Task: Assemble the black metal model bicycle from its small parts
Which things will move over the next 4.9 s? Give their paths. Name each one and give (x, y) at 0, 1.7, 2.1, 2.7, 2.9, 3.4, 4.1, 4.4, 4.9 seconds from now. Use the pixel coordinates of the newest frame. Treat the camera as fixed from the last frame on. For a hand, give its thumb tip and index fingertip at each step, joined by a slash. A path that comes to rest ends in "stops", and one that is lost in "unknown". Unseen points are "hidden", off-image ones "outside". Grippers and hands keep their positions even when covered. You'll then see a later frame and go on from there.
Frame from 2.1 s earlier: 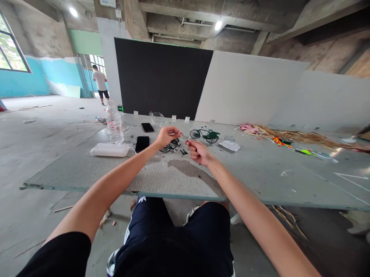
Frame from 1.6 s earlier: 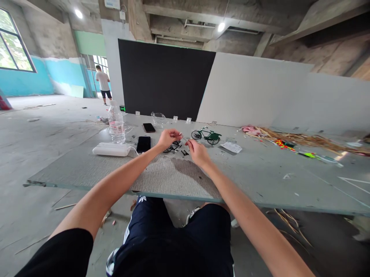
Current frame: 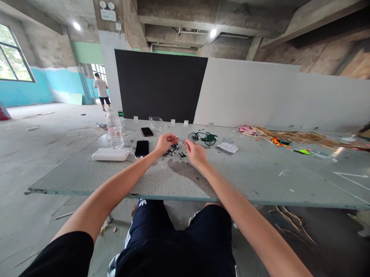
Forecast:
black metal model bicycle: (171, 150) (171, 150) (168, 149) (166, 148) (169, 151) (171, 143) (172, 141) stops
left hand: (180, 141)/(176, 140) (182, 145)/(180, 141) (173, 144)/(165, 146) (170, 149)/(163, 148) (171, 150)/(168, 150) (172, 146)/(171, 141) (181, 143)/(176, 141) stops

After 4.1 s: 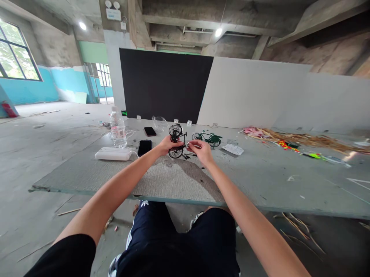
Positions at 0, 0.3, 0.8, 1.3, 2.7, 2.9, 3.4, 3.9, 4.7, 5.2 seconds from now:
right hand: (189, 144)/(189, 143) (188, 146)/(187, 143) (189, 145)/(190, 142) (189, 144)/(189, 143) (191, 143)/(190, 138) (191, 143)/(191, 138) stops

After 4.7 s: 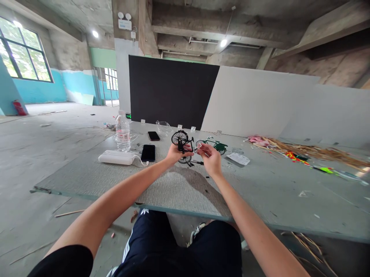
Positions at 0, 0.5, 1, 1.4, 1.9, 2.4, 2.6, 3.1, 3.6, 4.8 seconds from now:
left hand: (195, 155)/(189, 148) (193, 150)/(188, 147) (193, 151)/(190, 149) (193, 150)/(189, 148) (190, 142)/(185, 145) (196, 150)/(192, 150) (195, 148)/(191, 148) (194, 146)/(189, 148) stops

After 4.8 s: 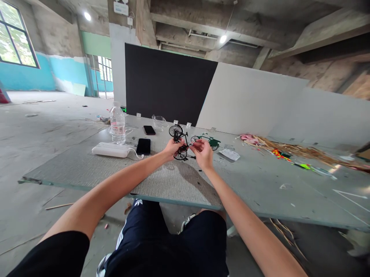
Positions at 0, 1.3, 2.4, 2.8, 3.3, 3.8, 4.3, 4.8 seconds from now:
black metal model bicycle: (179, 142) (190, 141) (171, 135) (172, 136) (174, 136) (176, 134) (179, 136) (179, 136)
small silver handlebar piece: (190, 144) hidden (172, 121) (173, 122) (171, 122) (170, 121) (174, 123) (174, 123)
small black bicycle part: hidden hidden (183, 157) (184, 158) (188, 149) (189, 146) stops
left hand: (188, 139)/(183, 141) (185, 143)/(188, 138) (176, 135)/(174, 136) (177, 135)/(175, 137) (179, 135)/(177, 137) (179, 134)/(177, 136) (183, 137)/(182, 139) (185, 139)/(182, 140)
right hand: (189, 145)/(197, 142) (199, 140)/(188, 143) (182, 158)/(187, 159) (182, 159)/(187, 160) (186, 148)/(189, 148) (190, 145)/(190, 144) stops

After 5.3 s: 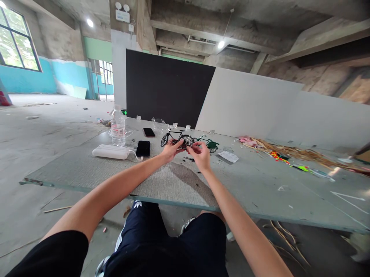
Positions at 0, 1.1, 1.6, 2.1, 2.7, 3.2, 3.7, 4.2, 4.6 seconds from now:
black metal model bicycle: (177, 138) (178, 139) (178, 139) (177, 138) (178, 139) (178, 140) (178, 140) (183, 138) (184, 142)
left hand: (184, 140)/(179, 141) (182, 139)/(177, 139) (181, 139)/(179, 138) (181, 138)/(176, 139) (182, 139)/(177, 140) (182, 140)/(177, 140) (182, 138)/(179, 140) (181, 136)/(184, 141) (190, 147)/(191, 154)

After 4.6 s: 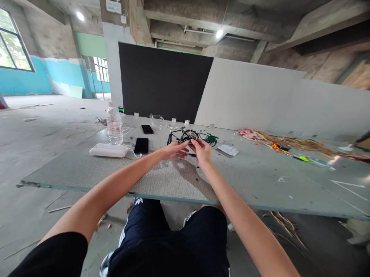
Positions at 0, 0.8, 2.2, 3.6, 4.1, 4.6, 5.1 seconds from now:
black metal model bicycle: (183, 137) (178, 145) (171, 140) stops
left hand: (189, 142)/(190, 149) (181, 136)/(177, 132) (177, 137)/(180, 132) (175, 141)/(181, 136) stops

